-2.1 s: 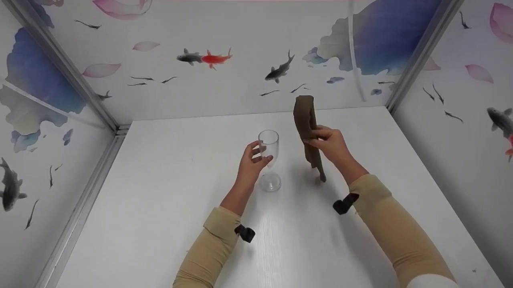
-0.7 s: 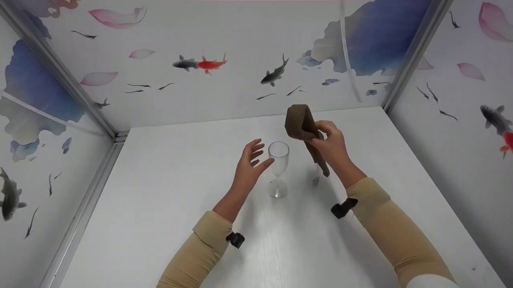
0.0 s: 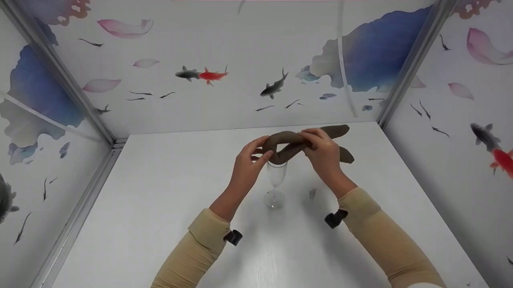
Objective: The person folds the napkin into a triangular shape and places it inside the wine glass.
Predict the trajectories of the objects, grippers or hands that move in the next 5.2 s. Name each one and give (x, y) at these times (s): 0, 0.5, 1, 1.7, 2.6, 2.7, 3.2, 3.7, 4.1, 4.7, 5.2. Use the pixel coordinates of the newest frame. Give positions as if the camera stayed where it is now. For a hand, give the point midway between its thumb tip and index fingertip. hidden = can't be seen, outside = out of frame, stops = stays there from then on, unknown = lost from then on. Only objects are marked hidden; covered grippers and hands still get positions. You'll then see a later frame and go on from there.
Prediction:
brown cloth napkin: (297, 142) (301, 130) (300, 123) (301, 119) (302, 118) (302, 118) (299, 120) (293, 124) (288, 125) (280, 130) (282, 133)
left hand: (275, 145) (276, 145) (274, 146) (277, 146) (279, 150) (278, 152) (282, 164) stops
right hand: (306, 140) (307, 128) (314, 133) (292, 134) (285, 140) (285, 140) (286, 141) (282, 147) (279, 149) (279, 151) (279, 154)

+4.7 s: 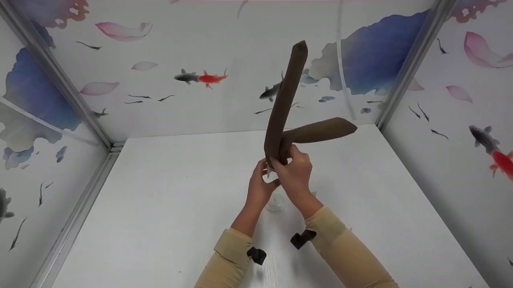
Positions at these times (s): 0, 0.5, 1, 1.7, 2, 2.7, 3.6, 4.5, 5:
brown cloth napkin: (281, 133) (282, 136) (286, 131) (292, 121) (293, 120) (289, 122) (279, 130) (274, 134) (269, 143)

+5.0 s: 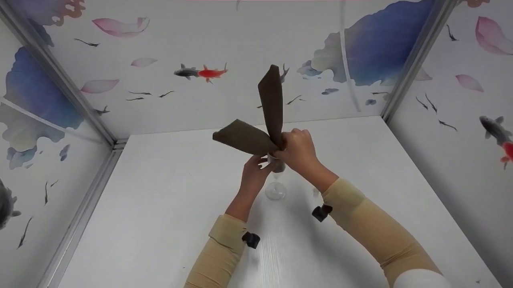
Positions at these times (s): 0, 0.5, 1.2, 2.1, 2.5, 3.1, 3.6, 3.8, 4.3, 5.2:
left hand: (279, 155) (278, 156) (278, 156) (279, 160) (279, 158) (278, 156) (277, 154) (273, 155) (256, 153) (232, 145)
right hand: (280, 151) (281, 152) (280, 153) (282, 148) (283, 144) (294, 140) (301, 145) (301, 140) (297, 137) (292, 138)

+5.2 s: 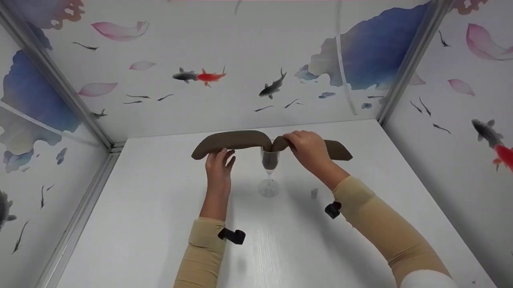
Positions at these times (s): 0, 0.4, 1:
left hand: (231, 147) (214, 148) (196, 163)
right hand: (290, 141) (294, 139) (310, 154)

